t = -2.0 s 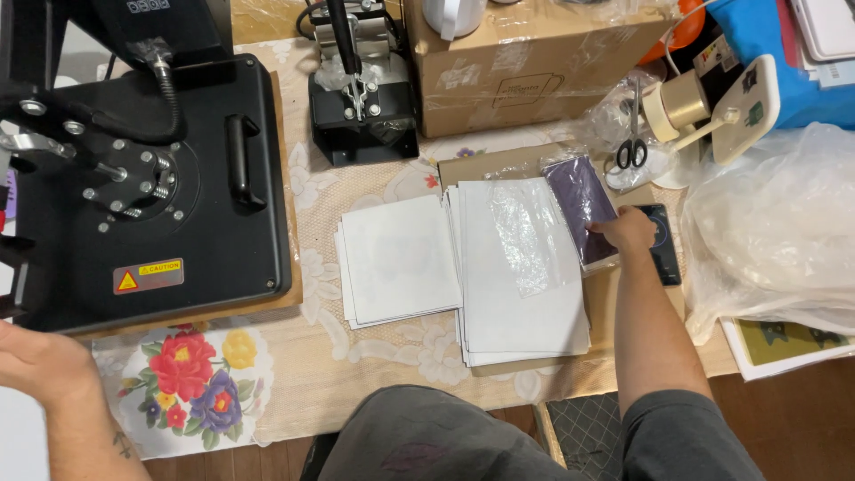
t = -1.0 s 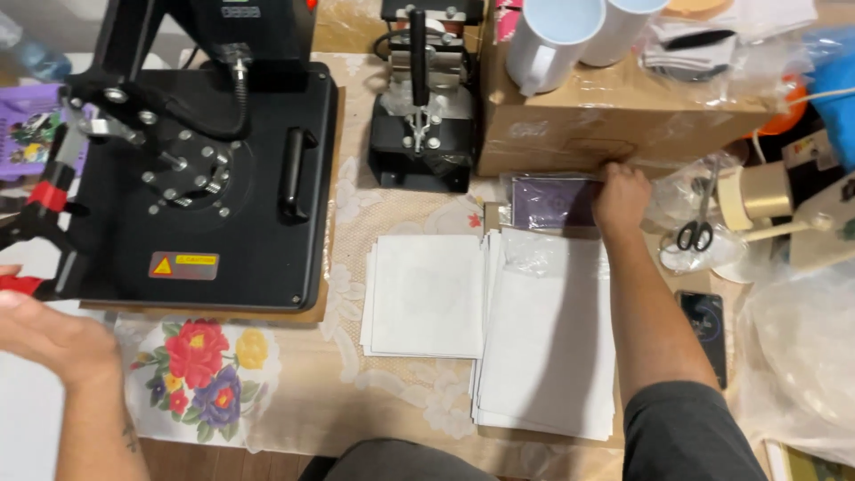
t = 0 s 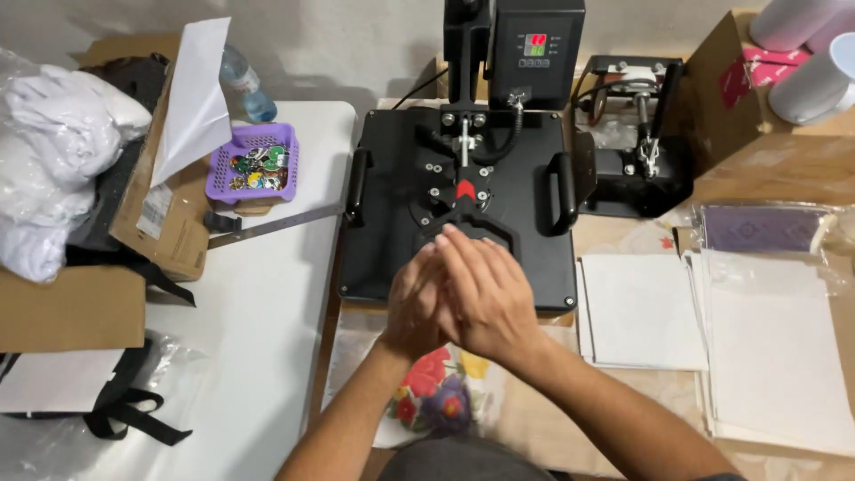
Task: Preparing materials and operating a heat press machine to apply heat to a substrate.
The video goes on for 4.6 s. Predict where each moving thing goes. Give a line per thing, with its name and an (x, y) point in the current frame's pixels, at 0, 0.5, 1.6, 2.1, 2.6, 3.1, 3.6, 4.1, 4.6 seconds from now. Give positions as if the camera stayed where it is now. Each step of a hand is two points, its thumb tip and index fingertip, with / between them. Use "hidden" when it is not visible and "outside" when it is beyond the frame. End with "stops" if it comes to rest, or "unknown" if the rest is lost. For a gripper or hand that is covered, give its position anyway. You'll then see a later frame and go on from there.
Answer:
black heat press swing head with lever: (458, 200) (457, 201) (461, 203) (467, 201) (466, 207) (431, 197) (368, 153) (348, 102) (344, 111)
left hand: (452, 295)/(452, 270) (436, 301)/(446, 287) (368, 176)/(350, 151) (366, 171)/(347, 143) (363, 168)/(349, 142) (338, 137)/(332, 115) (235, 228)/(239, 224) (239, 319)/(244, 314) (331, 242)/(329, 243)
right hand: (437, 294)/(436, 237) (463, 254)/(453, 210) (458, 205)/(458, 172) outside unknown

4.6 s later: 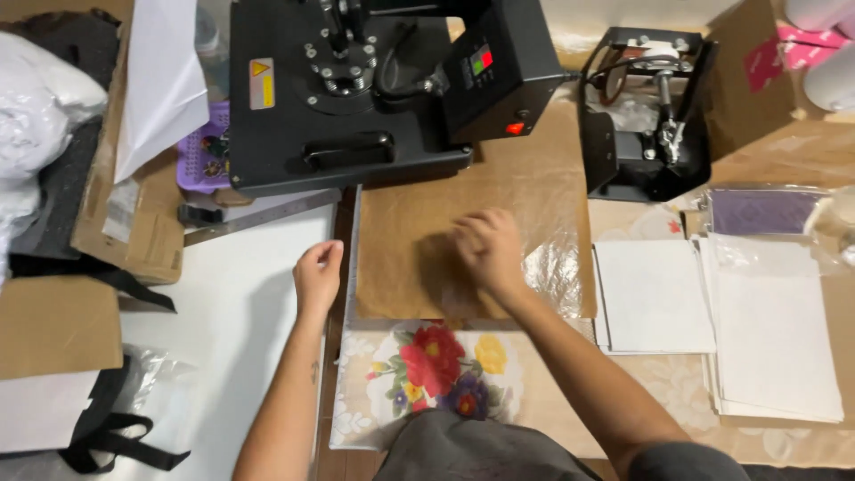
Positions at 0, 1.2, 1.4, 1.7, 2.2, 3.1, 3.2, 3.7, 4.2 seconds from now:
brown teflon sheet: (474, 234) (478, 229) (478, 227) (486, 239) (521, 417) (511, 414) stops
yellowish cardboard strip: hidden hidden hidden hidden (484, 274) (484, 274) (485, 276) (491, 350) (486, 374)
left hand: (340, 244)/(336, 244) (364, 196)/(357, 200) (362, 197)/(356, 202) (348, 221)/(344, 222) (303, 409)/(305, 412) (412, 290)/(416, 282) (412, 285)/(421, 280) (397, 367)/(418, 352) (431, 319)/(425, 326)
right hand: (457, 233)/(456, 221) (586, 194)/(587, 199) (593, 190)/(591, 194) (626, 206)/(625, 206) (705, 389)/(701, 386) (571, 289)/(567, 279) (569, 283)/(564, 276) (579, 360)/(568, 352) (553, 313)/(561, 312)

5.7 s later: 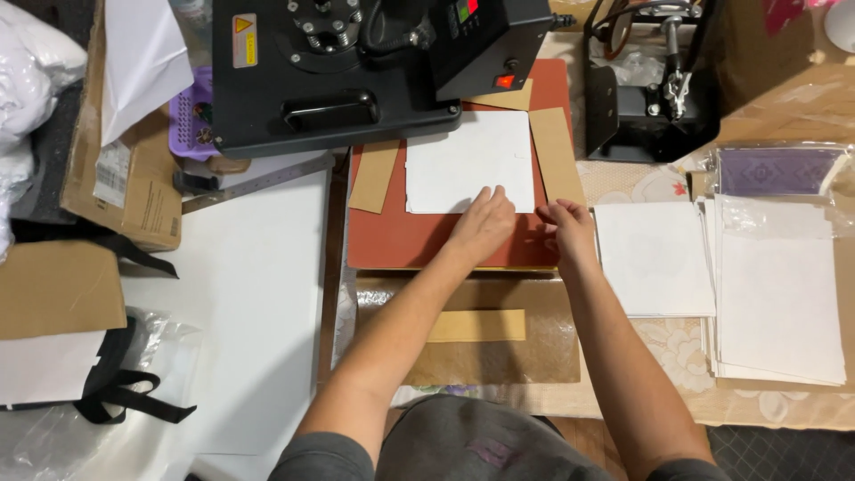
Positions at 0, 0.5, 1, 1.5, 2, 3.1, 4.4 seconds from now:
white square panel with transfer paper: (469, 162) (468, 161) (468, 163) (463, 172) (470, 217) (528, 308) outside
left hand: (503, 214)/(503, 212) (519, 212)/(514, 213) (533, 213)/(518, 215) (514, 225)/(506, 225) (424, 305)/(428, 308) (460, 273)/(457, 272) outside
right hand: (549, 203)/(557, 202) (547, 196)/(549, 201) (539, 209)/(536, 219) (519, 215)/(518, 229) (521, 283)/(522, 294) (596, 361)/(621, 383) outside

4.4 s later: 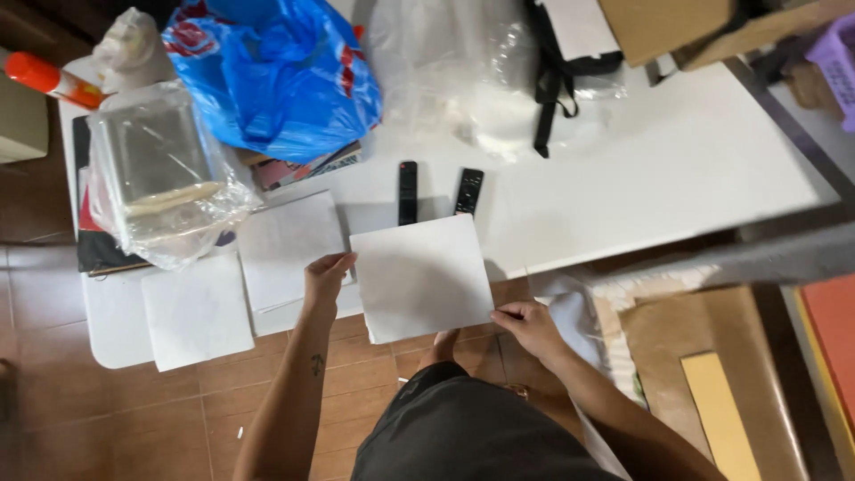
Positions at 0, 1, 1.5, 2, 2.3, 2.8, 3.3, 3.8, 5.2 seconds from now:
white square panel with transfer paper: (422, 278) (205, 316) (196, 308) (196, 308) (196, 308) hidden hidden hidden hidden
slim black remote with red button: (407, 192) (407, 192) (407, 192) (411, 183) (427, 34) (439, 19) hidden hidden hidden
wider black remote with white buttons: (468, 192) (468, 192) (468, 192) (464, 195) (462, 19) (461, 13) hidden hidden hidden
left hand: (357, 254)/(352, 255) (133, 304)/(129, 308) (353, 241)/(342, 232) (421, 192)/(402, 181) (441, 62)/(418, 47) (466, 81)/(456, 49) (716, 430)/(728, 432) outside outside
right hand: (487, 310)/(490, 311) (246, 338)/(254, 341) (394, 253)/(405, 237) (457, 223)/(476, 198) (456, 73)/(480, 30) (480, 118)/(492, 86) outside outside outside

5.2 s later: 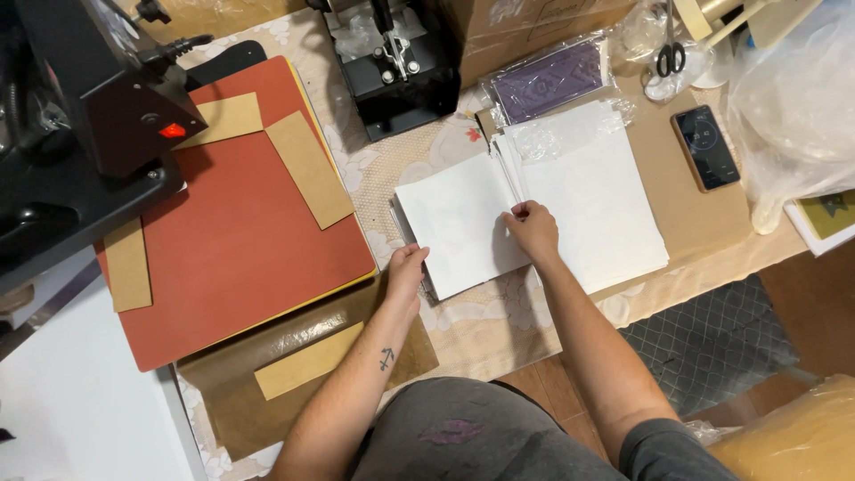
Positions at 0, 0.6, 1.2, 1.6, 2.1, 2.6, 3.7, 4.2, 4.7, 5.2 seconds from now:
yellowish cardboard strip: (310, 361) (310, 361) (310, 361) (310, 361) (310, 361) (310, 361) (310, 361) (312, 357) (248, 328) (247, 281)
wide tan cardboard strip: (310, 170) (310, 170) (310, 170) (287, 177) (294, 174) (295, 183) (285, 178) stops
white square panel with faint print: (464, 224) (424, 259) (224, 253) (212, 221) (199, 221) (193, 214) stops
left hand: (428, 249)/(416, 248) (389, 295)/(382, 281) (230, 296)/(224, 298) (234, 255)/(226, 265) (220, 267)/(228, 273) (147, 290)/(95, 284) (148, 343)/(102, 341) (240, 379)/(249, 373) (145, 380)/(161, 357) (131, 329)/(150, 317)
right hand: (502, 216)/(516, 214) (482, 236)/(482, 224) (300, 210)/(308, 180) (310, 238)/(311, 192) (305, 230)/(315, 189) (307, 244)/(316, 198) (311, 278)/(320, 244) (347, 333)/(362, 318) (281, 320)/(311, 277) (287, 272)/(311, 239)

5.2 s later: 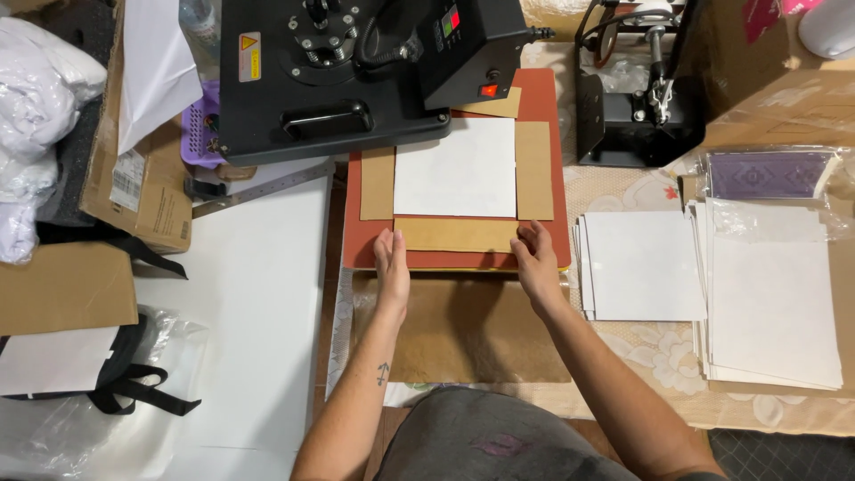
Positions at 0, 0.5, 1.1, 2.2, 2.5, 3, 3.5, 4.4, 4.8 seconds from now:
brown teflon sheet: (462, 327) (462, 327) (462, 327) (466, 339) (462, 335) (462, 264) (459, 259) (457, 264) (454, 253)
left hand: (398, 229)/(387, 229) (407, 277)/(391, 257) (374, 387)/(378, 360) (358, 381)/(375, 360) (359, 347)/(358, 338) (346, 189)/(345, 181) (332, 277)/(331, 277) (355, 335)/(353, 322) (355, 337)/(354, 328)
right hand: (515, 240)/(534, 222) (521, 251)/(542, 229) (541, 376)/(558, 335) (557, 398)/(550, 373) (574, 379)/(569, 363) (584, 183)/(593, 175) (575, 264)/(589, 257) (570, 201)/(577, 200) (524, 90)/(522, 96)

